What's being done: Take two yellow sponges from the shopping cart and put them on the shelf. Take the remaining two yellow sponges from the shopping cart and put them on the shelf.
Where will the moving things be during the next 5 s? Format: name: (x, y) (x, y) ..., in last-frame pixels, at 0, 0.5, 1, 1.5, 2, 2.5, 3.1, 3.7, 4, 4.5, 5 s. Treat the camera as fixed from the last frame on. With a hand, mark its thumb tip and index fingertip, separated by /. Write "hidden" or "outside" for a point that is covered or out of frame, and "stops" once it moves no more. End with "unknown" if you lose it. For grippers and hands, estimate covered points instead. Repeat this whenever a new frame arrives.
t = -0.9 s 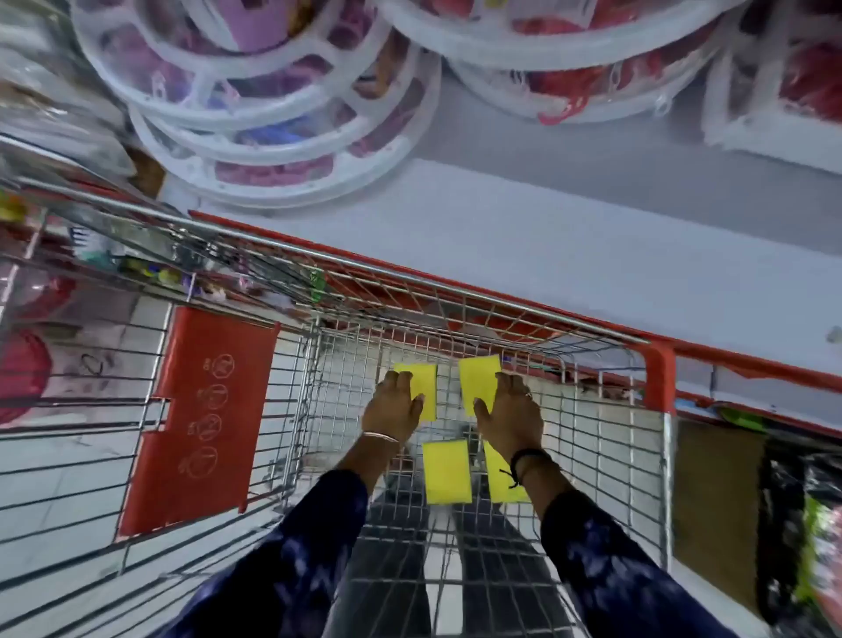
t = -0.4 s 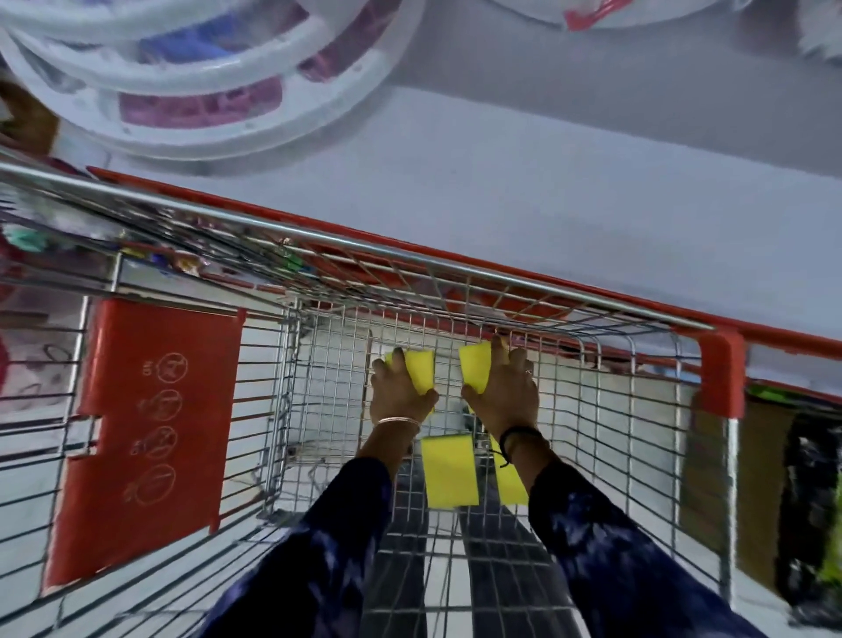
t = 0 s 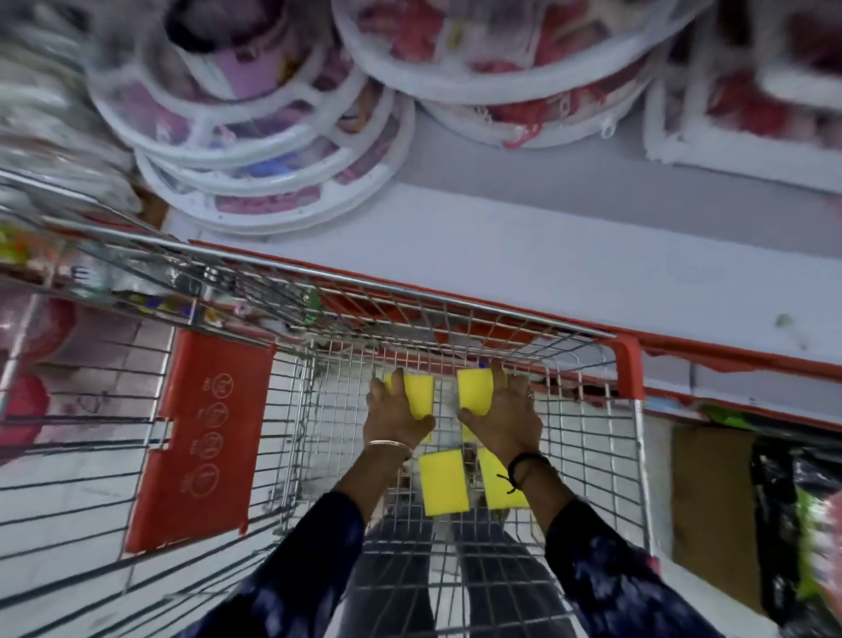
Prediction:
yellow sponge: (412, 397) (421, 352) outside outside outside outside stops
yellow sponge: (478, 399) (555, 345) outside outside outside outside stops
yellow sponge: (443, 481) (443, 481) (443, 481) (443, 481) (443, 481) (443, 481) (443, 481) (450, 470) (446, 465) (456, 428) (560, 271)
yellow sponge: (500, 481) (500, 481) (500, 481) (500, 481) (500, 481) (500, 481) (500, 481) (495, 469) (500, 465) (541, 419) outside
left hand: (432, 418)/(397, 369) (468, 373)/(397, 283) outside outside outside (738, 9)/outside (466, 434)/(436, 401) (472, 484)/(429, 454) (465, 474)/(426, 435) (481, 432)/(430, 357) (635, 251)/(517, 101)
right hand: (457, 411)/(496, 362) (523, 351)/(584, 279) outside outside outside (776, 83)/(814, 13) (507, 430)/(518, 406) (485, 483)/(512, 440) (485, 477)/(517, 433) (509, 421)/(563, 362) (772, 248)/outside

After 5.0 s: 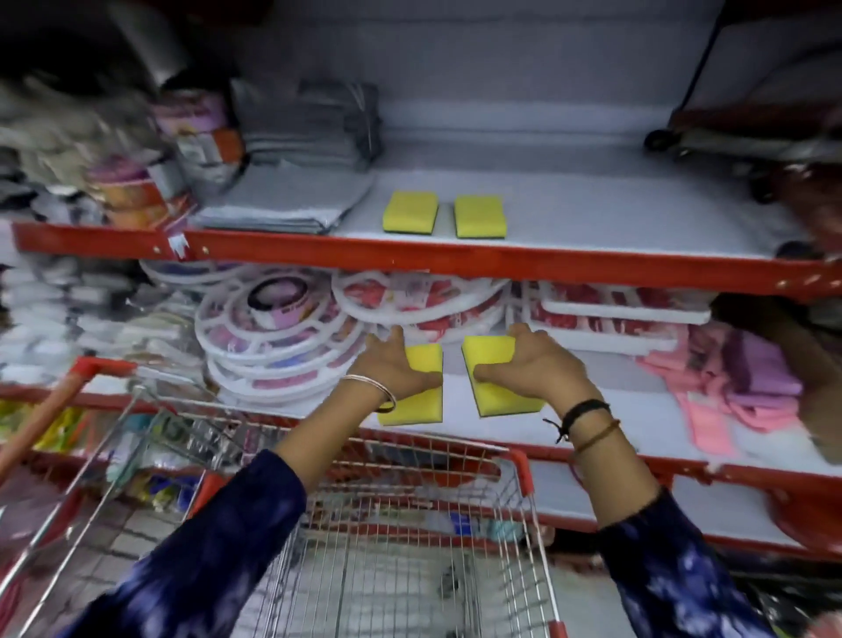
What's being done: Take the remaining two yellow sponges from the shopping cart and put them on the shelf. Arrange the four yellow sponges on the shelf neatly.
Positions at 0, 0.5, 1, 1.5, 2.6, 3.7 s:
yellow sponge: (410, 212) (410, 212) (410, 212) (410, 212) (410, 212) (444, 230)
yellow sponge: (480, 217) (480, 217) (480, 217) (480, 217) (480, 217) (495, 231)
yellow sponge: (414, 385) (526, 201) (561, 198) (563, 198) (583, 212) hidden
yellow sponge: (500, 376) (598, 211) (612, 209) (606, 216) (607, 232) (614, 234)
left hand: (444, 376)/(399, 328) (546, 199)/(493, 169) (573, 206)/(531, 188) (543, 216)/(545, 204) (558, 233)/(556, 219) (441, 227)/(449, 213)
right hand: (470, 367)/(509, 324) (563, 201)/(599, 181) (577, 197)/(611, 198) (598, 219)/(595, 206) (599, 239)/(595, 217) (503, 230)/(491, 223)

